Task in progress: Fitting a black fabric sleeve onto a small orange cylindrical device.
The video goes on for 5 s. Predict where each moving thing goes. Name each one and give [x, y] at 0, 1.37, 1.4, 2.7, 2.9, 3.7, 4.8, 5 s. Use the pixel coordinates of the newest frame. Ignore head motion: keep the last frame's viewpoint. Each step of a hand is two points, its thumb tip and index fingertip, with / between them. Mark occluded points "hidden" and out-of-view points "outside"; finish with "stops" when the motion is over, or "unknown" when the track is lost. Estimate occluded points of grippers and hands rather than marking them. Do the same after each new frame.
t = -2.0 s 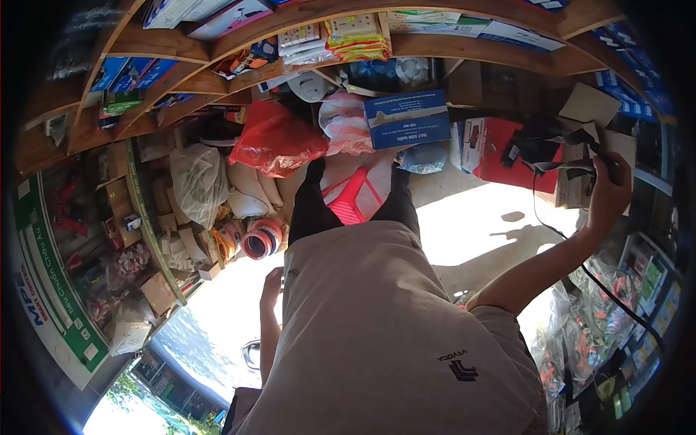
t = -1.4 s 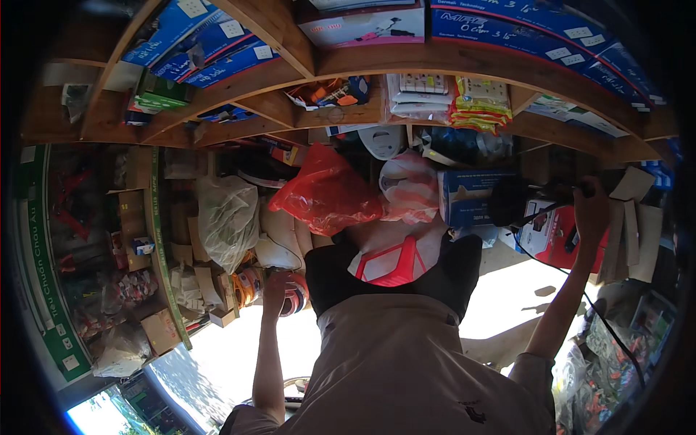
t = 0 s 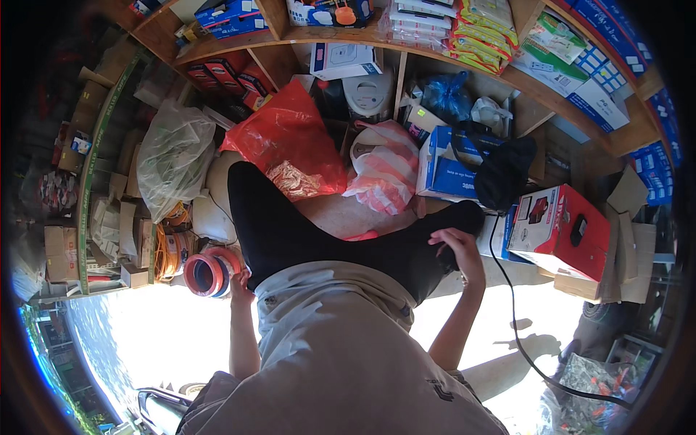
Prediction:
black fabric sleeve (cloth): [447, 257] [386, 172] [394, 170] [415, 89] [430, 76] [377, 60] [370, 209] [346, 186]
left hand: [239, 271]/[242, 269] [172, 230]/[174, 224] [170, 235]/[172, 228] [110, 159]/[117, 148] [160, 120]/[169, 113] [272, 121]/[292, 123] [312, 166]/[315, 173] [297, 102]/[300, 104]
right hand: [443, 232]/[434, 236] [389, 153]/[388, 160] [399, 149]/[396, 155] [427, 61]/[430, 57] [465, 52]/[459, 42] [389, 34]/[376, 42] [352, 193]/[356, 200] [339, 172]/[339, 181]

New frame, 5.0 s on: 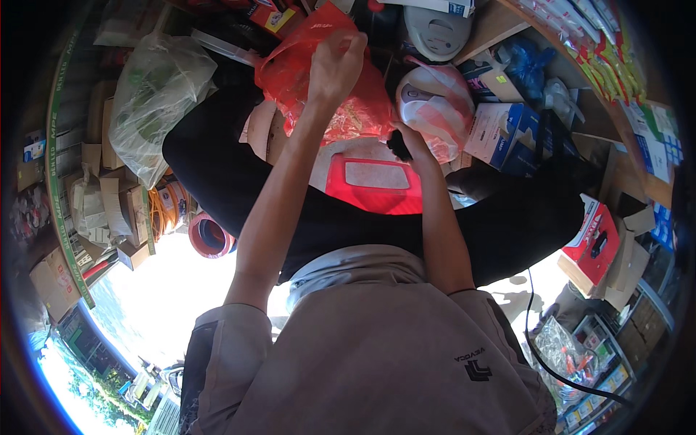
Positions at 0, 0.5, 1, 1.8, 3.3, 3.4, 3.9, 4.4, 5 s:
black fabric sleeve (cloth): [398, 145] [451, 133] [495, 136] [511, 70] [539, 53] [527, 45] [501, 54] [531, 61] [567, 76]
orange cylindrical lamp socket with wires: hidden hidden hidden [451, 82] [439, 25] [444, 32] hidden hidden hidden
right hand: [391, 126]/[389, 136] [449, 128]/[444, 122] [512, 102]/[502, 101] [488, 86]/[503, 36] [565, 72]/[550, 39] [538, 76]/[529, 40] [498, 52]/[506, 25] [531, 52]/[540, 41] [592, 72]/[577, 44]

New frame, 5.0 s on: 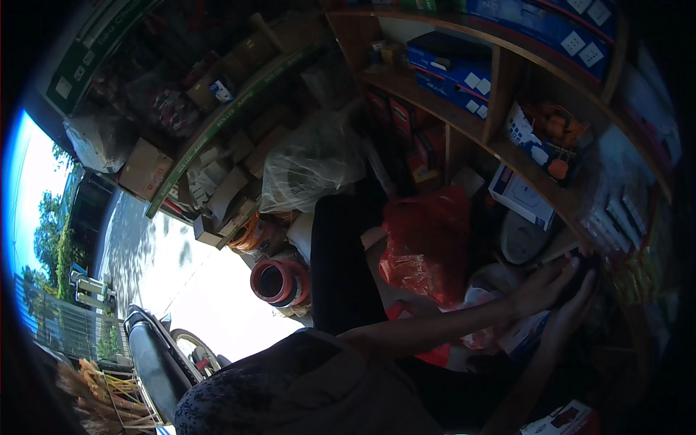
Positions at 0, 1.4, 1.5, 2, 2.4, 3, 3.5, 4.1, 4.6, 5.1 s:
black fabric sleeve (cloth): [576, 277] [552, 267] [552, 267] [541, 280] [565, 286] [568, 278] [561, 278] [563, 296] [556, 293] [540, 266]
orange cylindrical lamp socket with wires: hidden [543, 235] [537, 235] [530, 204] [538, 251] [567, 256] [563, 263] [567, 277] [556, 256] [544, 236]
left hand: [576, 260]/[581, 265] [542, 235]/[549, 236] [536, 227]/[548, 233] [535, 206]/[538, 220] [543, 249]/[544, 264] [563, 260]/[568, 243] [546, 286]/[566, 249] [560, 304]/[582, 264] [575, 274]/[562, 260] [558, 212]/[549, 230]
right hand: [594, 272]/[595, 251] [560, 261]/[559, 250] [561, 261]/[561, 251] [556, 288]/[554, 268] [585, 272]/[568, 267] [566, 269]/[579, 255] [569, 268]/[574, 252] [581, 272]/[576, 254] [574, 271]/[568, 265] [551, 261]/[548, 256]

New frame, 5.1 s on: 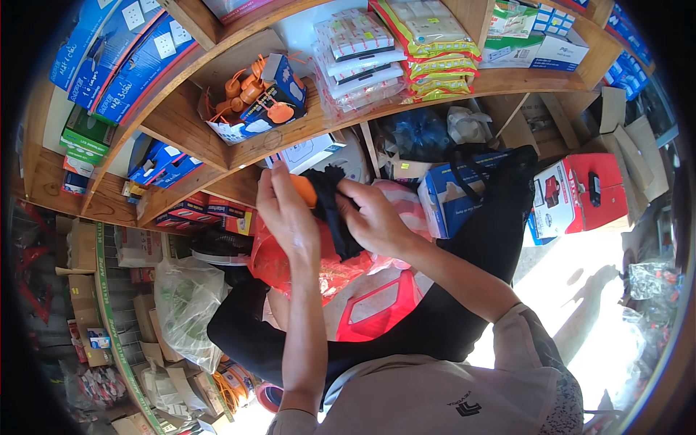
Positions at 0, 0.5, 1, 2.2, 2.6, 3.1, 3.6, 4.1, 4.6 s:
black fabric sleeve (cloth): [334, 207] [344, 207] [353, 200] [345, 202] [346, 206] [343, 190] [354, 189] [351, 195] [352, 210]
orange cylindrical lamp socket with wires: [301, 191] [292, 165] [219, 179] [313, 200] [315, 207] [318, 199] [313, 187] [327, 193] [330, 222]
left hand: [284, 165]/[303, 179] [309, 161]/[297, 144] [214, 179]/[248, 149] [309, 204]/[314, 199] [307, 211]/[302, 188] [302, 200]/[303, 189] [319, 198]/[298, 179] [337, 192]/[336, 194] [325, 200]/[336, 200]
right hand: [336, 192]/[332, 190] [331, 190]/[319, 189] [343, 189]/[330, 187] [335, 223]/[329, 187] [348, 215]/[332, 200] [344, 210]/[330, 191] [349, 181]/[341, 171] [354, 207]/[352, 170] [344, 234]/[338, 190]

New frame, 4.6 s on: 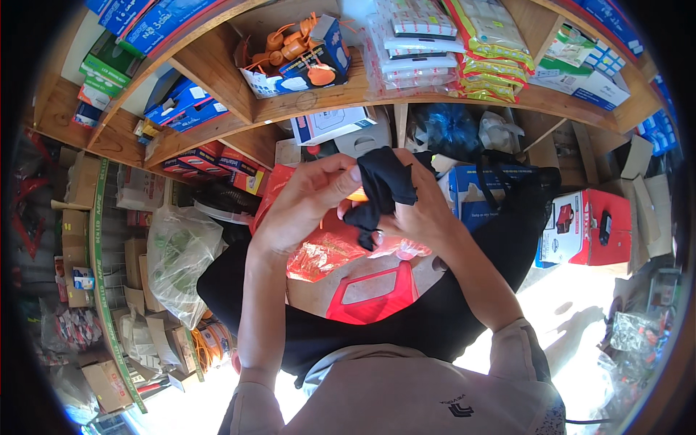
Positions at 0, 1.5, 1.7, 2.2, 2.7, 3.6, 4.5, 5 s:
black fabric sleeve (cloth): [382, 187] [400, 135] [389, 136] [360, 156] [360, 170] [382, 149] [373, 160] [390, 141]
orange cylindrical lamp socket with wires: [358, 195] [368, 112] [361, 120] hidden hidden [344, 130] [346, 127] [284, 130]
left hand: [361, 170]/[368, 174] [363, 126]/[361, 117] [353, 127]/[359, 115] [323, 118]/[352, 133] [336, 131]/[334, 143] [347, 124]/[354, 131] [365, 140]/[343, 120] [296, 124]/[287, 117]
right hand: [368, 211]/[373, 164] [399, 118]/[390, 100] [402, 129]/[393, 116] [376, 180]/[371, 137] [362, 186]/[370, 159] [390, 141]/[376, 120] [377, 156]/[365, 147] [384, 130]/[377, 125]

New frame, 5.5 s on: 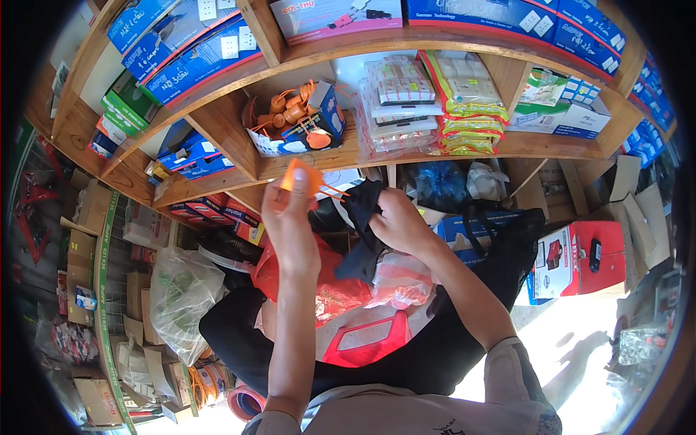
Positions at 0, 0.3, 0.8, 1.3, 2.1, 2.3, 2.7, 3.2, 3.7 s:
black fabric sleeve (cloth): [362, 223] [388, 179] [355, 234] [365, 202] [358, 217] [363, 218] [355, 222] [361, 227] [346, 243]
orange cylindrical lamp socket with wires: [302, 178] [301, 165] [293, 175] [338, 177] [338, 178] [284, 169] [334, 189] [321, 195] [311, 207]
left hand: [301, 171]/[300, 171] [297, 158]/[296, 153] [303, 171]/[300, 163] [345, 177]/[336, 170] [354, 182]/[333, 174] [290, 166]/[291, 159] [338, 203]/[340, 166] [323, 198]/[327, 176] [300, 214]/[327, 190]
right hand: [369, 210]/[359, 201] [383, 184]/[376, 174] [355, 227]/[352, 216] [360, 214]/[361, 203] [357, 208]/[351, 203] [363, 196]/[357, 202] [354, 197]/[343, 202] [349, 218]/[347, 215] [341, 228]/[334, 231]

